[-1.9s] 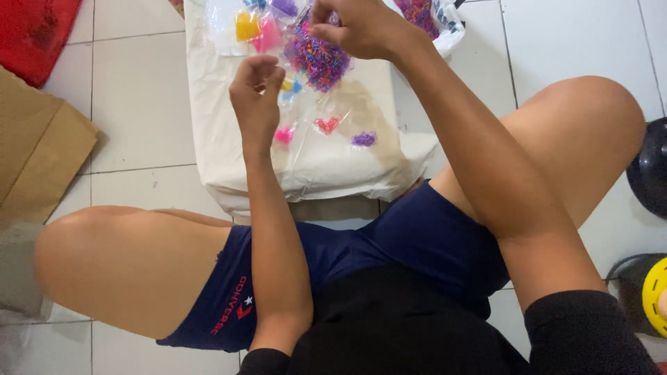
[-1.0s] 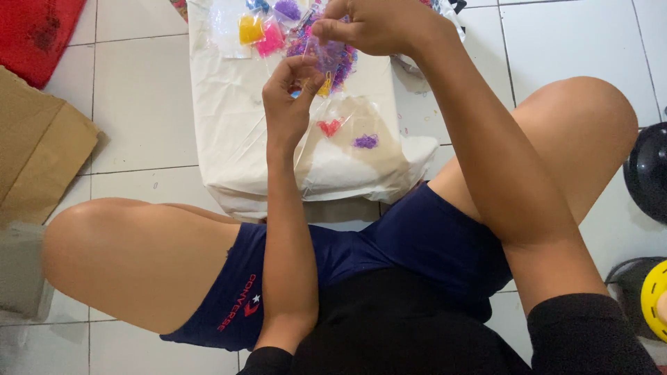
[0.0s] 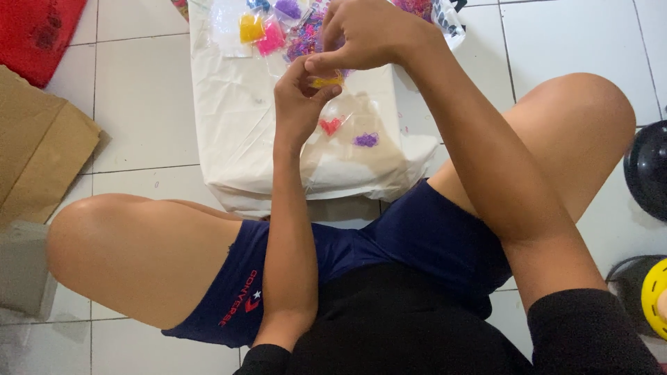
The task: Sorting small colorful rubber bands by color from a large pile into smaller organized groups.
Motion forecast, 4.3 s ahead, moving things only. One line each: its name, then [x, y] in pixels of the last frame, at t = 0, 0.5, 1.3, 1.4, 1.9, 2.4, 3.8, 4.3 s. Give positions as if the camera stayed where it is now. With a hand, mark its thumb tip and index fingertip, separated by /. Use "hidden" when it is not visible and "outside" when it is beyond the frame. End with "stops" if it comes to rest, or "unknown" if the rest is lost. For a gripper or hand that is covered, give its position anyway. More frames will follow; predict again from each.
small clear bag of yellow rubber bands: [325, 77] [326, 72] [327, 79] [326, 79] [324, 49] [322, 52] [323, 60] [325, 55]
left hand: [340, 91]/[329, 60] [340, 84]/[324, 56] [341, 85]/[330, 57] [343, 85]/[330, 56] [313, 71]/[311, 53] [321, 68]/[324, 56] [313, 67]/[326, 58] [326, 75]/[321, 55]
right hand: [311, 72]/[331, 59] [315, 52]/[337, 42] [329, 61]/[340, 64] [327, 58]/[343, 70] [344, 14]/[339, 41] [325, 27]/[327, 50] [311, 38]/[319, 49] [318, 29]/[329, 33]

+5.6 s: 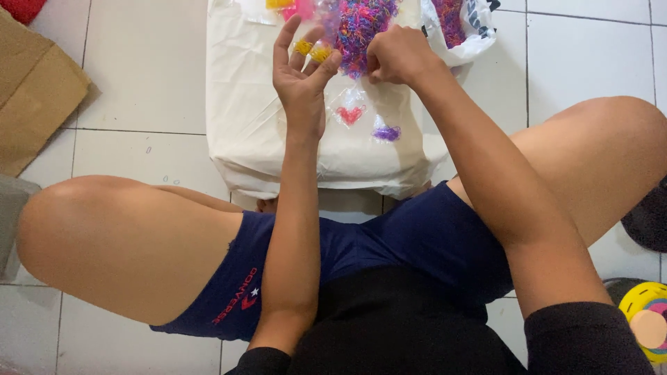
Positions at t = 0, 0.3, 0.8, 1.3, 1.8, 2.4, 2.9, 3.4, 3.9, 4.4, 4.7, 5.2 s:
small clear bag of yellow rubber bands: [315, 46] [312, 51] [315, 54] [348, 58] [357, 55] [362, 53] [365, 58] [365, 53] [370, 63] [360, 58] [352, 75] [346, 85]
left hand: [338, 62]/[296, 20] [338, 62]/[296, 24] [340, 64]/[303, 27] [373, 80]/[345, 34] [380, 79]/[353, 33] [384, 78]/[361, 33] [347, 57]/[349, 42] [352, 58]/[350, 44] [361, 58]/[357, 39] [377, 72]/[331, 20] [364, 80]/[349, 44] [358, 84]/[343, 58]
right hand: [380, 76]/[376, 68] [387, 71]/[384, 67] [386, 49]/[382, 38] [398, 17]/[394, 6] [386, 16]/[392, 1] [370, 47]/[377, 53] [376, 25]/[377, 51] [381, 16]/[378, 50] [371, 37]/[376, 55] [372, 30]/[379, 36] [379, 10]/[378, 28] [390, 76]/[387, 75]

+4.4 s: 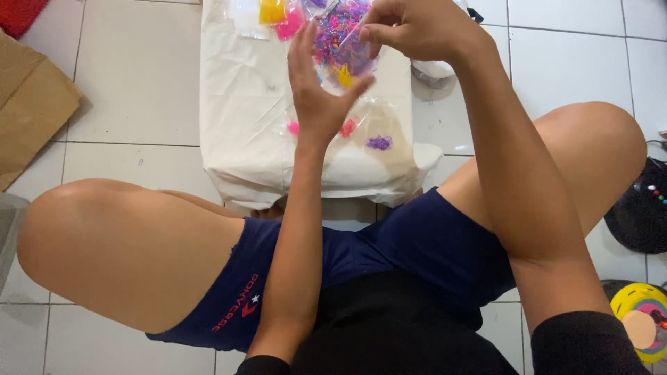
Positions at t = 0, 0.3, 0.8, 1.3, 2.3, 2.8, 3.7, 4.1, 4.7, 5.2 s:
small clear bag of yellow rubber bands: [349, 65] [341, 82] [335, 90] [343, 86] [363, 76] [364, 83] [328, 86] [328, 86] [327, 85] hidden
left hand: [365, 78]/[319, 28] [353, 86]/[338, 51] [347, 90]/[332, 65] [352, 97]/[343, 68] [376, 90]/[359, 54] [385, 99]/[368, 52] [345, 110]/[341, 75] [335, 118]/[330, 69] [331, 115]/[336, 79] [274, 104]/[284, 67]
right hand: [360, 37]/[367, 43] [366, 18]/[366, 36] [378, 82]/[375, 81] [368, 48]/[366, 40] [371, 44]/[381, 39] [371, 57]/[372, 42] [328, 68]/[338, 69] [337, 69]/[342, 66] [338, 80]/[338, 79] [381, 70]/[381, 69]

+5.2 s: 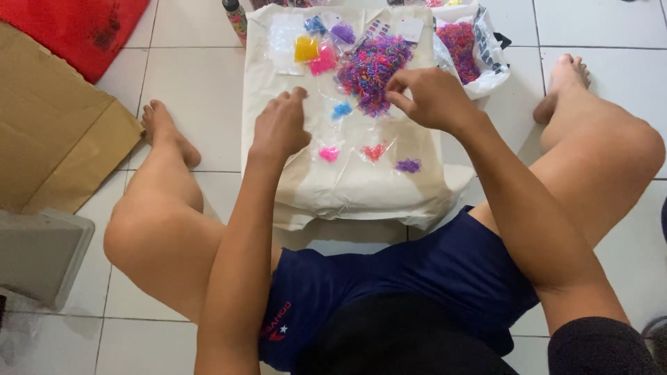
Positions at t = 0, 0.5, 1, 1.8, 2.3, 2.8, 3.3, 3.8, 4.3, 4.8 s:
small clear bag of purple rubber bands: [409, 159] [409, 159] [409, 159] [409, 159] [409, 159] [409, 159] [409, 159] [409, 159] [409, 159] [385, 160]
left hand: [294, 133]/[302, 99] [285, 134]/[286, 98] [280, 138]/[279, 112] [279, 133]/[281, 107] [288, 134]/[290, 113] [355, 167]/[337, 137] [381, 168]/[366, 152] [378, 171]/[370, 148] stops
right hand: [393, 97]/[394, 95] [422, 121]/[418, 119] [379, 122]/[382, 121] [386, 112]/[388, 111] [401, 108]/[396, 104] [400, 108]/[397, 105] [403, 128]/[394, 125] [404, 132]/[400, 133] [406, 140]/[399, 138] [399, 143]/[393, 140]

